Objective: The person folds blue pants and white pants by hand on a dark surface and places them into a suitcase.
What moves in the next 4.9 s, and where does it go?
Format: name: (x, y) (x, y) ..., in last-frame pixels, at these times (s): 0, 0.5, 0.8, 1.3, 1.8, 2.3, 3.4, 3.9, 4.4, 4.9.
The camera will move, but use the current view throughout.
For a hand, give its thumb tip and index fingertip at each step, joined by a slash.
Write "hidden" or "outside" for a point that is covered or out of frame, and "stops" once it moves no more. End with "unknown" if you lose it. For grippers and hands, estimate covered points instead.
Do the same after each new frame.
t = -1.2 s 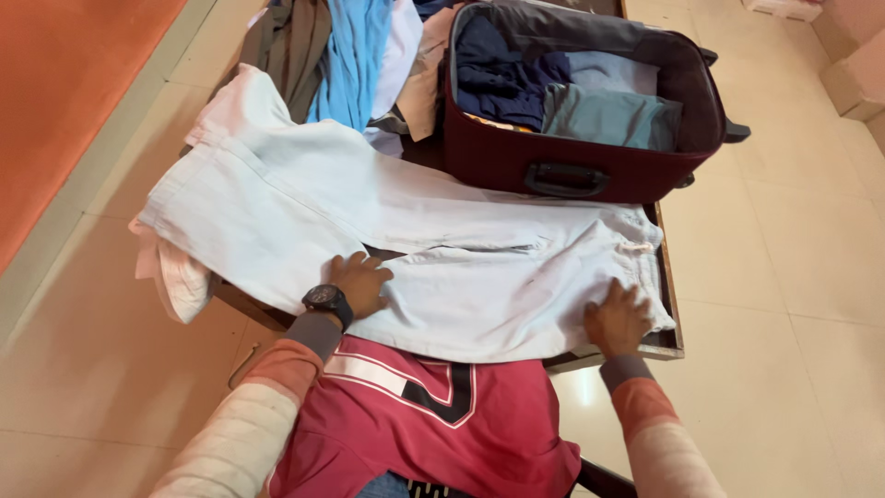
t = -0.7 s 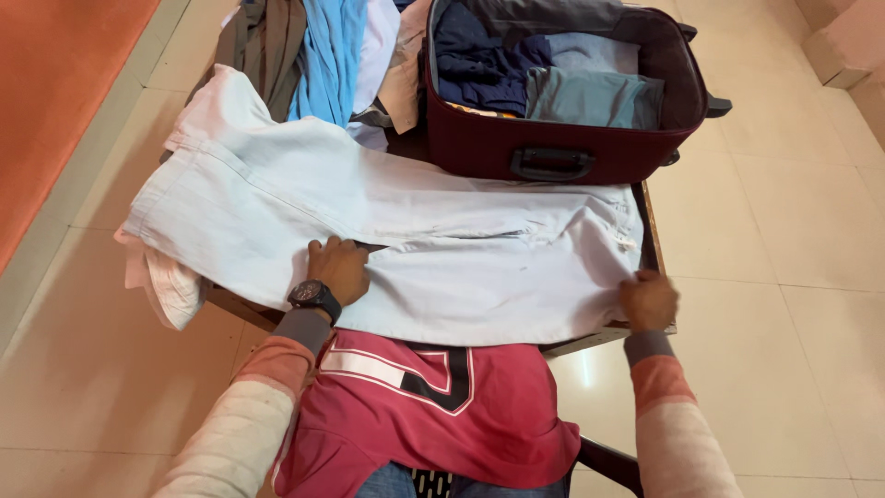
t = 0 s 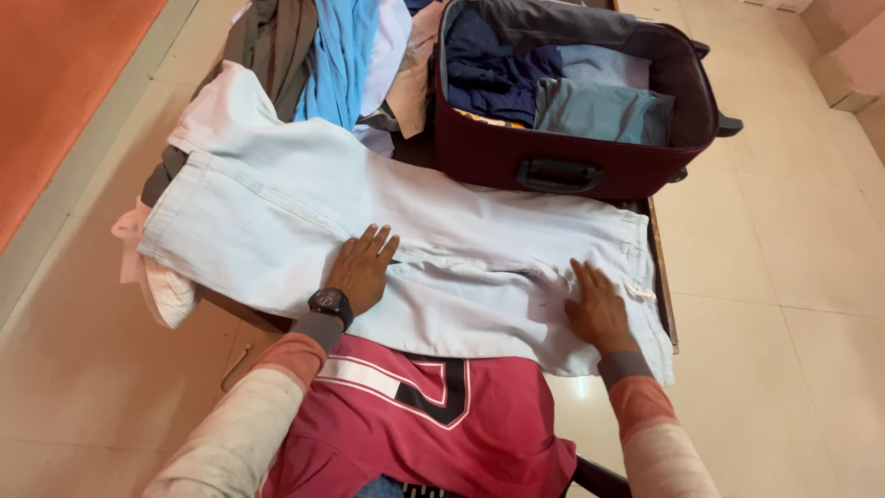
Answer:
white pants: (408, 249) (406, 259) (409, 263) (406, 261) (403, 256) (412, 288) (305, 84) (277, 108) (294, 129) (294, 129)
left hand: (376, 270)/(393, 238) (379, 276)/(380, 269) (382, 281)/(386, 254) (388, 245)/(381, 239) (356, 281)/(363, 248) (393, 296)/(384, 254) (315, 19)/outside (303, 219)/(302, 164) (454, 133)/(450, 123) (595, 89)/(570, 64)
right hand: (567, 303)/(575, 260) (578, 296)/(584, 300) (552, 324)/(564, 266) (583, 281)/(585, 268) (563, 315)/(569, 266) (599, 309)/(587, 300) (313, 167)/(335, 142) (486, 270)/(507, 240) (493, 267)/(513, 238) (502, 270)/(520, 234)

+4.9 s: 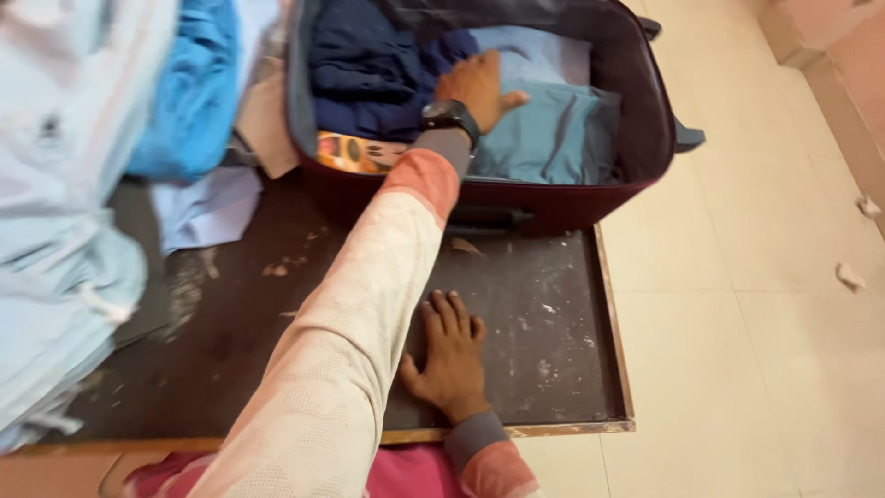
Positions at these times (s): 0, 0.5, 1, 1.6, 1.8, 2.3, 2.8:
folded teal-blue pants: (543, 134) (547, 136) (570, 206) (372, 376) (352, 379) (372, 378) (364, 413)
left hand: (525, 100)/(493, 61) (502, 120)/(490, 88) (536, 173)/(506, 148) (303, 384)/(286, 371) (269, 399)/(249, 393) (309, 399)/(284, 388) (315, 450)/(313, 430)
right hand: (404, 356)/(428, 303) (417, 357)/(440, 306) (441, 391)/(461, 342) (442, 370)/(421, 355) (415, 390)/(421, 352) (425, 443)/(459, 385) outside/(342, 419)

